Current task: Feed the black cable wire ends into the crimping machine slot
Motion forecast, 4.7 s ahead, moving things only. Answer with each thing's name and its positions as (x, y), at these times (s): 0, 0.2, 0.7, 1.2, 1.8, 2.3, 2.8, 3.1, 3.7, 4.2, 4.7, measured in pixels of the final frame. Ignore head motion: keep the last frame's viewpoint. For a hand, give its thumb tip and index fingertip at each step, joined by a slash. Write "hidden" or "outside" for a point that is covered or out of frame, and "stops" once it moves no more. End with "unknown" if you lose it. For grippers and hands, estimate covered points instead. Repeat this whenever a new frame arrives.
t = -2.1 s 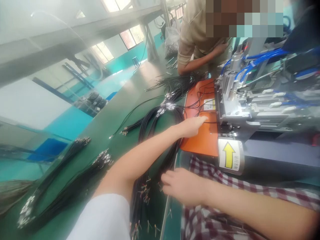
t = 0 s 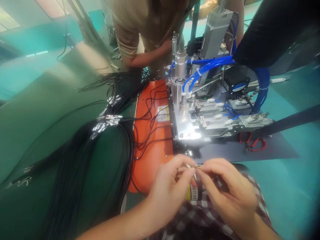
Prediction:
left hand: (195, 170)/(198, 171) (196, 171)/(201, 169) (195, 166)/(192, 168) (196, 167)/(195, 170) (194, 166)/(193, 172) (198, 173)/(196, 175) (198, 171)/(194, 177) (198, 170)/(194, 175) (197, 171)/(194, 177) (201, 173)/(197, 177) (197, 172)/(195, 178)
right hand: (202, 173)/(201, 177) (198, 168)/(200, 175) (198, 170)/(201, 183) (196, 169)/(202, 183) (199, 170)/(200, 173) (199, 168)/(206, 178) (200, 162)/(204, 174) (197, 165)/(200, 176) (197, 164)/(199, 175) (195, 163)/(207, 178) (195, 164)/(204, 177)

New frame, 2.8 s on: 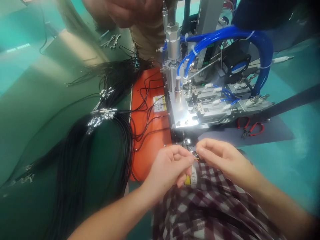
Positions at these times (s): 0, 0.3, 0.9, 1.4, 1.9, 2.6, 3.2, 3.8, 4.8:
black cable with stripped wire ends: (188, 157) (187, 157) (187, 157) (187, 158) (185, 157) (182, 148) (182, 139) stops
left hand: (195, 157)/(192, 162) (195, 156)/(192, 161) (194, 157)/(192, 163) (198, 158)/(194, 163) (194, 157)/(192, 164) (181, 150)/(184, 150) (177, 144)/(187, 140) (180, 145)/(186, 140) (182, 146)/(186, 139)
right hand: (197, 148)/(201, 159) (194, 152)/(198, 162) (194, 150)/(196, 160) (192, 149)/(204, 163) (192, 150)/(201, 162) (193, 139)/(199, 149) (192, 135)/(194, 144) (192, 136)/(195, 143) (194, 137)/(194, 144)

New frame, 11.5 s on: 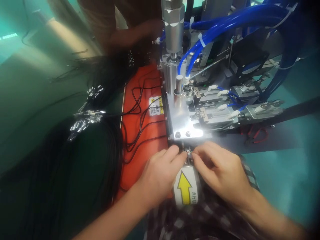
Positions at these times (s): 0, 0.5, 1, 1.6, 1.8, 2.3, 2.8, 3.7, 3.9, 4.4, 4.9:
black cable with stripped wire ends: (182, 152) (181, 152) (181, 152) (181, 152) (181, 152) (176, 157) stops
left hand: (183, 162)/(186, 156) (182, 163)/(186, 157) (182, 162)/(185, 159) (179, 163)/(186, 157) (174, 160)/(184, 158) (169, 160)/(174, 159) (161, 159)/(168, 156) (154, 173)/(166, 156) (155, 175)/(168, 156) (165, 177)/(186, 154) (160, 175)/(177, 156)
right hand: (196, 156)/(196, 162) (197, 153)/(197, 159) (193, 152)/(192, 154) (198, 143)/(200, 159) (192, 148)/(197, 161) (194, 149)/(195, 159) (194, 150)/(197, 159) stops

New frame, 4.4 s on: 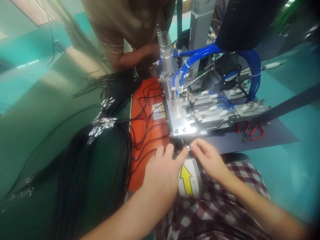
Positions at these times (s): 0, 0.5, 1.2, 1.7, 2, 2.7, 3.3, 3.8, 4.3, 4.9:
black cable with stripped wire ends: (176, 151) (175, 151) (172, 153) (165, 138) (164, 140) (160, 132) (156, 138) stops
black cable with stripped wire ends: hidden hidden hidden hidden hidden hidden hidden (151, 232) (180, 195) (187, 170)
left hand: (169, 169)/(185, 149) (165, 167)/(178, 151) (159, 163)/(173, 153) (156, 151)/(168, 141) (153, 150)/(165, 136) (168, 140)/(167, 130) (144, 157)/(138, 144) (141, 150)/(136, 139) (166, 200)/(169, 202) (195, 173)/(200, 178)
right hand: (192, 144)/(195, 153) (191, 145)/(196, 154) (210, 157)/(210, 170) (214, 197)/(223, 208) (204, 208)/(215, 218) outside outside outside (205, 202)/(199, 183) (207, 170)/(203, 167)

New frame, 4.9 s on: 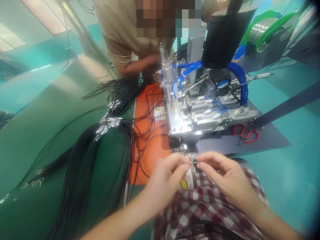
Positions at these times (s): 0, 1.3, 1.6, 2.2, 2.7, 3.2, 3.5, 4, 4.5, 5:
black cable with stripped wire ends: (182, 164) (177, 168) (176, 167) (174, 160) (176, 168) (175, 165) (176, 164) (177, 166) (178, 167) (180, 170)
left hand: (188, 166)/(193, 170) (183, 168)/(179, 171) (185, 169)/(179, 173) (180, 158)/(179, 166) (182, 168)/(179, 174) (183, 165)/(183, 165) (184, 165)/(184, 167) (187, 165)/(184, 168) (187, 168)/(184, 171) (186, 170)/(189, 174)
right hand: (199, 164)/(196, 163) (189, 169)/(191, 169) (187, 164)/(189, 170) (191, 158)/(190, 161) (183, 166)/(185, 169) (183, 163)/(184, 169) (181, 165)/(184, 178) (187, 166)/(188, 168) (186, 165)/(189, 170) (187, 167)/(189, 171)

